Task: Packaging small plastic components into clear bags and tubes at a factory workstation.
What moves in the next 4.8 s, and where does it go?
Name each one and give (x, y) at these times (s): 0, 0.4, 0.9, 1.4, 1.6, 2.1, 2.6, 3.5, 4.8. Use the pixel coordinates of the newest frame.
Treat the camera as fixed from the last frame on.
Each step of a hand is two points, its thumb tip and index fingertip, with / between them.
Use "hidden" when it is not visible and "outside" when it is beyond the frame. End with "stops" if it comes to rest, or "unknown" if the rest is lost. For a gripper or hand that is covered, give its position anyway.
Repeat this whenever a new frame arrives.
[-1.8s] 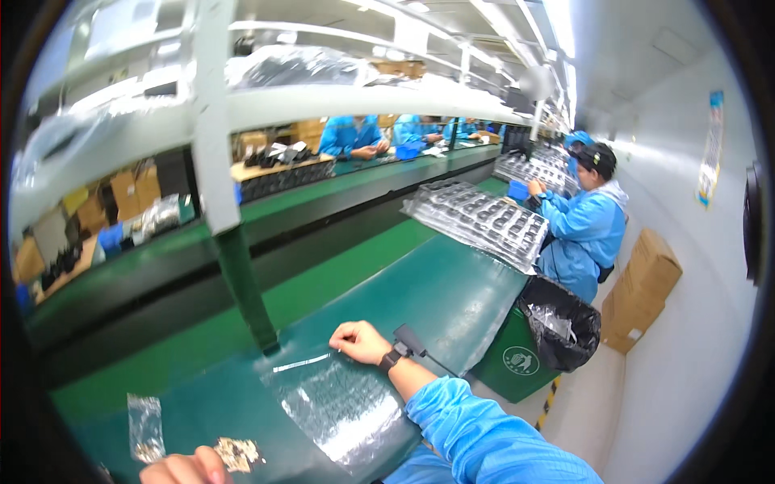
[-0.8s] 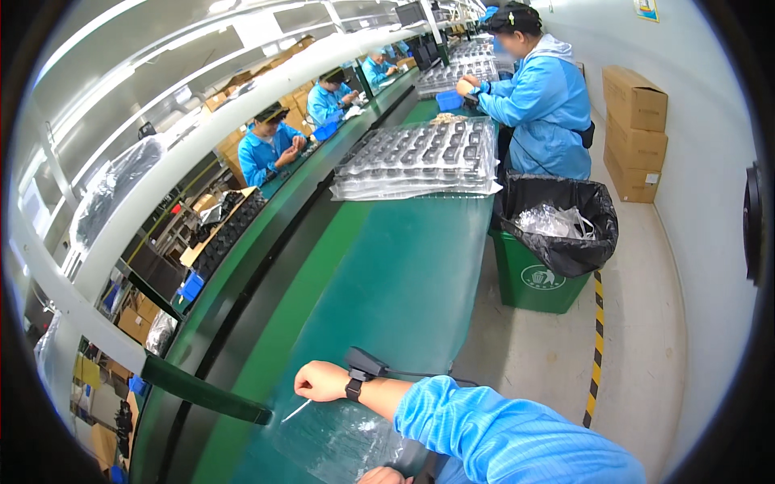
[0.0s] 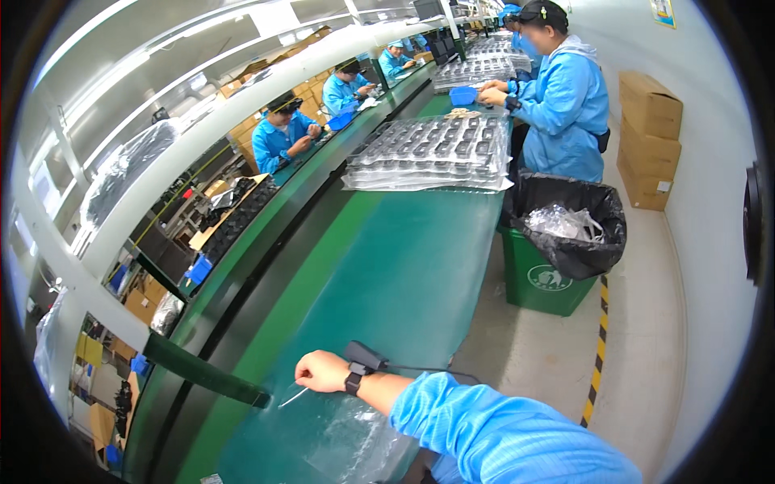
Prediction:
large clear plastic bag: (345, 436) (345, 436) (334, 433) (332, 461) (345, 468) (348, 478) outside (322, 438) (328, 439)
right hand: (300, 384)/(302, 383) (304, 379)/(303, 377) (308, 368)/(311, 368) (340, 402)/(339, 401) (371, 414)/(366, 412) (392, 438)/(384, 432) (417, 447)/(406, 436) (397, 413)/(384, 401) (293, 421)/(290, 414)

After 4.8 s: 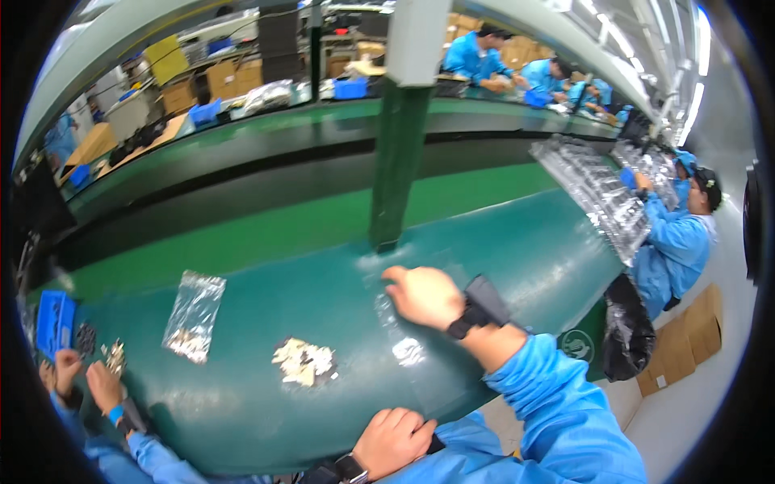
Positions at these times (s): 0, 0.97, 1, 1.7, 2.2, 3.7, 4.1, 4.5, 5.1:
right hand: (395, 291)/(391, 281) (413, 325)/(405, 323) (418, 334)/(410, 332) (401, 292)/(393, 291) (452, 348)/(442, 345) (489, 385)/(479, 383) (448, 290)/(441, 289) (470, 296)/(463, 296) (462, 387)/(450, 385)

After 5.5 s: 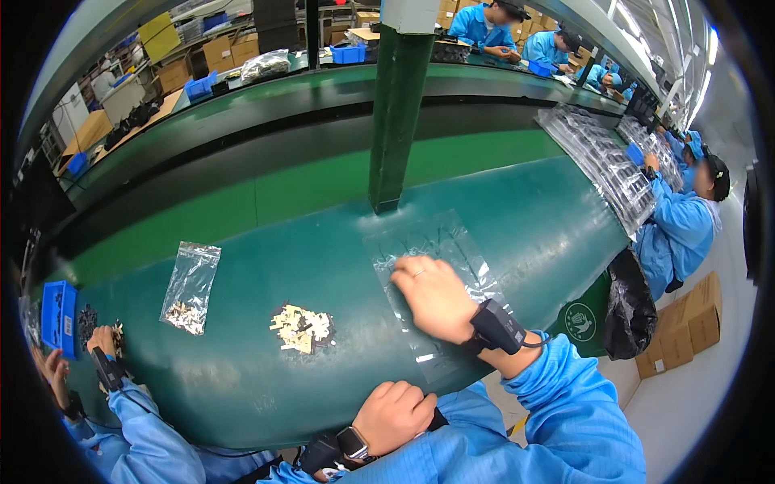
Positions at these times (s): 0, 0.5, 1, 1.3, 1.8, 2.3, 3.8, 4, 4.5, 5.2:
large clear plastic bag: (442, 284) (442, 284) (442, 284) (442, 284) (442, 284) (442, 284) (442, 284) (442, 284) (442, 292) (463, 301)
left hand: (430, 412)/(432, 404) (428, 414)/(431, 404) (428, 414)/(432, 403) (426, 413)/(430, 404) (429, 413)/(430, 405) (428, 415)/(429, 406) (408, 404)/(413, 398) stops
right hand: (416, 296)/(399, 280) (452, 316)/(434, 299) (459, 335)/(452, 316) (457, 359)/(452, 341) (493, 334)/(492, 317) (483, 355)/(478, 343) (441, 221)/(445, 220) (439, 223)/(442, 222) (439, 223)/(439, 224) (451, 234)/(453, 235)

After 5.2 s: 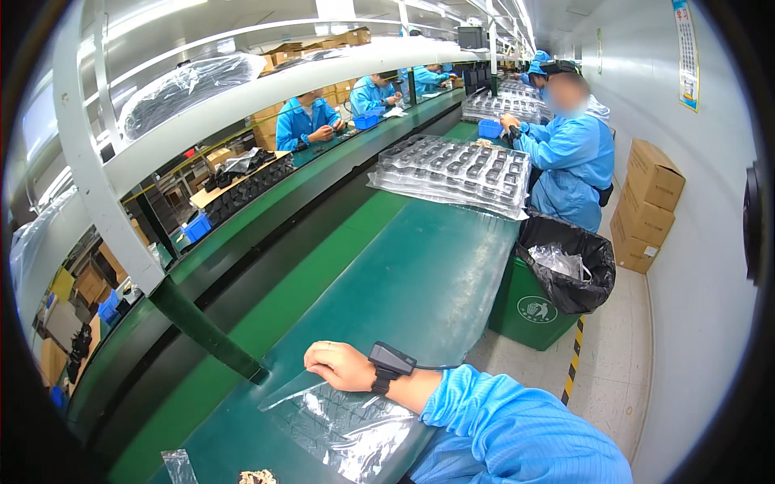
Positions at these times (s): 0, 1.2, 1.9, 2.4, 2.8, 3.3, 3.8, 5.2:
large clear plastic bag: (345, 423) (363, 327) (367, 438) (374, 427) (374, 431) (378, 425) (373, 428) (369, 421)
left hand: outside outside outside outside (360, 474)/(355, 476) outside/(382, 478) outside (378, 479)/(367, 467)
right hand: (313, 372)/(316, 372) (380, 243)/(377, 237) (430, 436)/(433, 437) (450, 426)/(448, 419) (434, 460)/(417, 452) (432, 463)/(419, 452) (423, 466)/(415, 454) (412, 464)/(397, 451)

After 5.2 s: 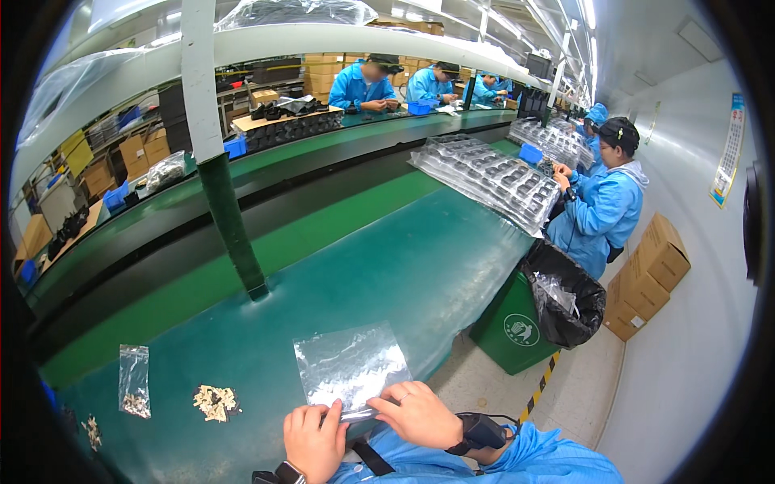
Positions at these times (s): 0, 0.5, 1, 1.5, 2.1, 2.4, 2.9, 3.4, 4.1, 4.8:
large clear plastic bag: (351, 369) (351, 370) (347, 355) (350, 338) (344, 324) (344, 324) (335, 311) (323, 323) (273, 349) (284, 364)
left hand: (343, 430)/(337, 413) (341, 429)/(328, 404) (327, 429)/(298, 398) (333, 429)/(314, 401) (335, 434)/(324, 408) (336, 434)/(326, 411) outside unknown
right hand: (381, 424)/(372, 405) (350, 445)/(350, 403) (333, 384)/(337, 332) (316, 306)/(323, 270) (308, 259)/(317, 237) (318, 271)/(321, 256) (334, 330)/(338, 309) (326, 331)/(321, 319) (265, 349)/(249, 349) (276, 339)/(263, 325)

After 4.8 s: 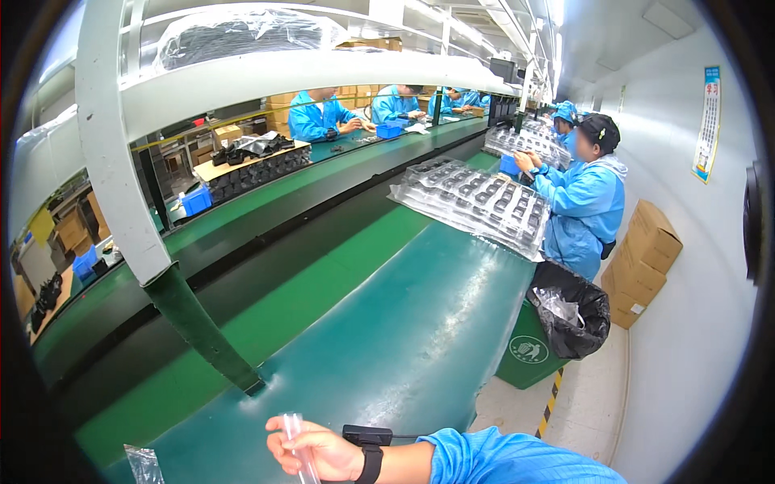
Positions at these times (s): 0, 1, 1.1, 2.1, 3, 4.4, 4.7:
large clear plastic bag: (305, 462) (314, 470) (314, 470) (257, 481) (252, 478) (276, 471) (281, 473)
right hand: (292, 446)/(272, 432) (290, 427)/(299, 442) (290, 427)/(299, 443) outside/(248, 462) outside outside/(236, 451) outside/(238, 456)

